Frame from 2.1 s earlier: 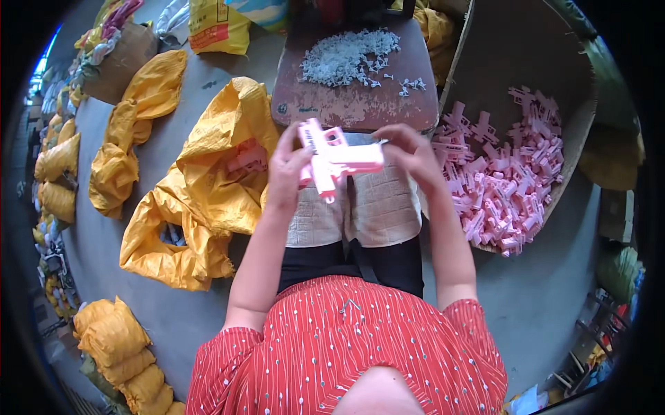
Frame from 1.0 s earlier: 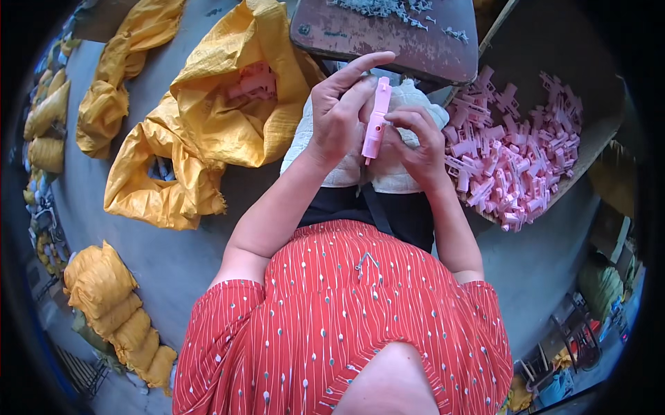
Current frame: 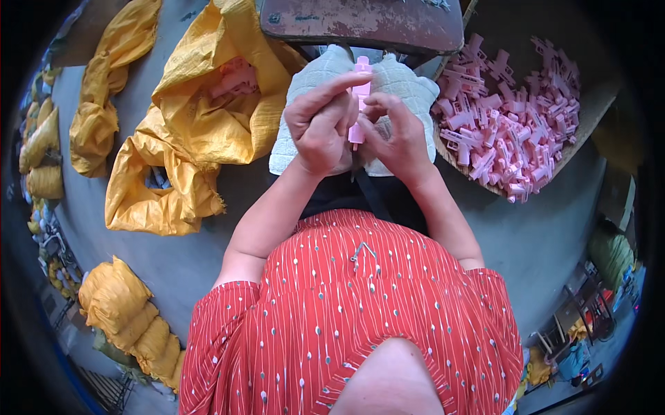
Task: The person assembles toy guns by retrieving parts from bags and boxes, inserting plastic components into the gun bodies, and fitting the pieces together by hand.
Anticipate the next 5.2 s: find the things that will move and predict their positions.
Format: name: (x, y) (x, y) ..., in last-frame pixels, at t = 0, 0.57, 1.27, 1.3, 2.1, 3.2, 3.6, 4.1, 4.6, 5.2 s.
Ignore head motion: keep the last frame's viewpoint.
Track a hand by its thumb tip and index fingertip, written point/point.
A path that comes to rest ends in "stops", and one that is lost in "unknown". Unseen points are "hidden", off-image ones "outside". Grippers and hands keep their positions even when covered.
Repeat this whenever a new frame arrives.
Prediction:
pink toy gun: (359, 102) (364, 102) (379, 101) (379, 101) (230, 109) hidden hidden hidden hidden hidden
pink toy gun: hidden hidden hidden hidden hidden hidden (414, 49) (362, 78) (362, 101) (362, 101)
left hand: (344, 98)/(367, 73) (352, 102)/(375, 79) (330, 90)/(344, 65) (325, 90)/(335, 61) (234, 130)/(230, 106) (244, 63)/(239, 70) (352, 56)/(339, 22) (369, 103)/(371, 68) (296, 77)/(292, 72) (198, 106)/(187, 110)
right hand: (363, 119)/(368, 101) (356, 126)/(364, 93) (408, 99)/(407, 89) (432, 96)/(432, 88) (450, 144)/(470, 147) (444, 126)/(447, 122) (410, 73)/(422, 43) (405, 4)/outside (418, 3)/outside (431, 5)/(431, 2)

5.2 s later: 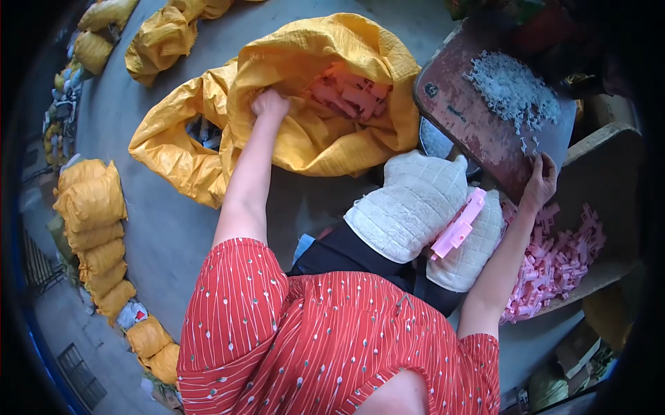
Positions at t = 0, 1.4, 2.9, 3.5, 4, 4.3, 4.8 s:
pink toy gun: (458, 224) (458, 224) (458, 225) (444, 214) (393, 121) hidden hidden
pink toy gun: hidden hidden hidden hidden (481, 273) (510, 253) (462, 212)
left hand: (285, 97)/(271, 93) (434, 185)/(453, 176) (468, 227)/(488, 222) (443, 221)/(459, 190) (374, 162)/(402, 131) (435, 191)/(460, 171) (461, 220)/(488, 185)
right hand: (537, 154)/(539, 151) (459, 241)/(473, 232) (437, 232)/(452, 222) (496, 267)/(499, 264) (472, 279)/(485, 279) (494, 261)/(515, 259) (516, 172)/(525, 158)

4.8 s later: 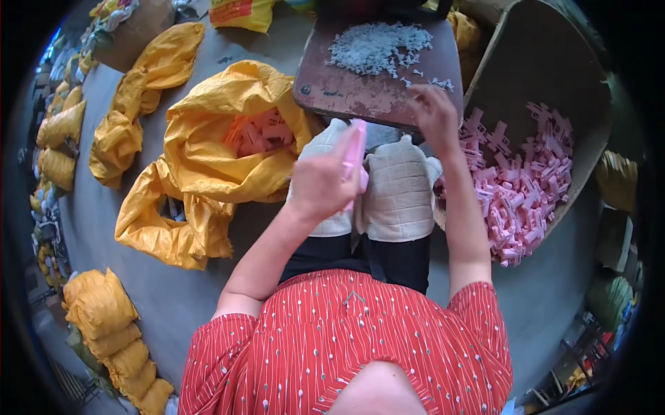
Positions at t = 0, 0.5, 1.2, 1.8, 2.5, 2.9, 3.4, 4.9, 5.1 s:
pink toy gun: (354, 158) (365, 185) (367, 190) (367, 188) (363, 182) (305, 143) hidden hidden hidden
pink toy gun: hidden hidden hidden hidden hidden hidden (461, 185) (375, 167) (373, 173)
left hand: (361, 166)/(360, 124) (365, 165)/(369, 142) (361, 174)/(381, 157) (363, 187)/(381, 174) (357, 189)/(359, 158) (294, 167)/(287, 132) (309, 147)/(318, 131) (379, 188)/(382, 156) (379, 188)/(378, 159)
right hand: (412, 108)/(410, 91) (417, 100)/(417, 94) (378, 202)/(379, 195) (367, 204)/(373, 193) (450, 184)/(449, 172) (449, 195)/(453, 176) (457, 193)/(462, 180) (408, 88)/(411, 83) (404, 88)/(411, 80)

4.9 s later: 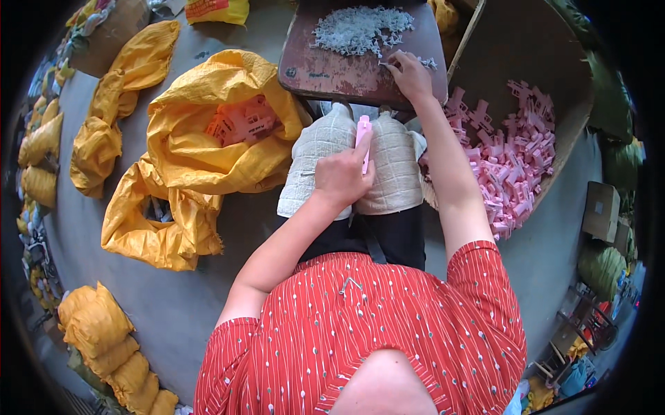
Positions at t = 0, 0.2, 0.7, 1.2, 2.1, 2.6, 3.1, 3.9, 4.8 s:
pink toy gun: (364, 143) (363, 149) (363, 156) (360, 156) (366, 156) (367, 156) (367, 156) (378, 155) hidden
left hand: (369, 164)/(370, 132) (370, 163)/(367, 135) (367, 163)/(365, 140) (331, 131)/(343, 98) (356, 152)/(379, 130) (345, 163)/(366, 138) (354, 155)/(376, 132) (338, 158)/(348, 133) (234, 128)/(229, 124)
right hand: (389, 66)/(392, 61) (386, 66)/(391, 58) (390, 66)/(394, 63) (376, 169)/(378, 162) (370, 169)/(376, 163) (361, 176)/(368, 169) (356, 179)/(365, 158) (412, 140)/(412, 132) (440, 162)/(451, 155)

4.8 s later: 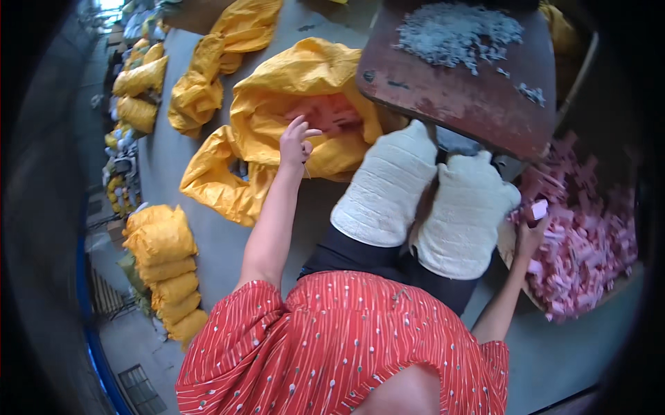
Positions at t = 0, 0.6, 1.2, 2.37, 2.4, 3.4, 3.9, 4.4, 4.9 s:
pink toy gun: (536, 211) (393, 172) (419, 185) (406, 208) (405, 208) (409, 210) (414, 201) (428, 193) (427, 191)
left hand: (303, 125)/(302, 117) (382, 167)/(382, 120) (420, 191)/(435, 169) (391, 181)/(421, 163) (388, 183)/(419, 163) (383, 209)/(409, 197) (399, 203)/(429, 188) (422, 197)/(446, 188) (411, 205)/(424, 170)
right hand: (524, 211)/(539, 206) (519, 137)/(522, 114) (506, 90)/(510, 88) (424, 219)/(426, 209) (424, 220)/(425, 210) (414, 215)/(419, 210) (404, 210)/(420, 195) (410, 204)/(420, 194) (525, 182)/(541, 182)

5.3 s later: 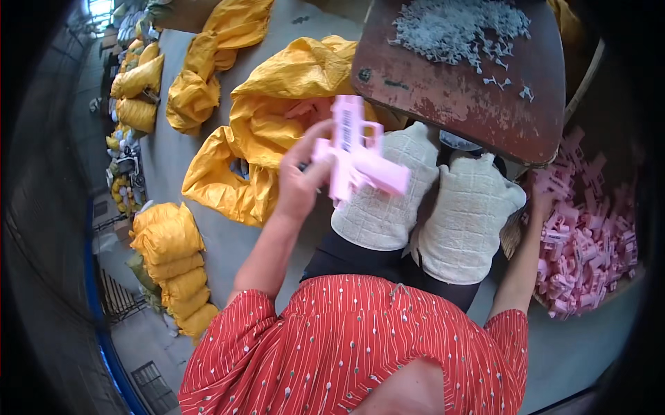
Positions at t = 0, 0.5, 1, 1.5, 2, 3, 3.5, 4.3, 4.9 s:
pink toy gun: hidden (557, 209) (374, 192) (419, 201) (397, 226) (406, 226) (414, 211) (424, 197) (306, 125)
left hand: (334, 161)/(336, 130) (307, 113)/(303, 99) (375, 186)/(374, 142) (424, 204)/(430, 179) (380, 209)/(408, 190) (379, 232)/(399, 225) (395, 226)/(420, 218) (410, 218)/(424, 188) (296, 141)/(286, 122)
right hand: (533, 178)/(556, 188) (542, 220)/(560, 220) (472, 138)/(465, 117) (507, 94)/(506, 87) (418, 232)/(413, 225) (402, 232)/(406, 215) (408, 222)/(419, 212) (550, 240)/(561, 236) (539, 229)/(557, 226)

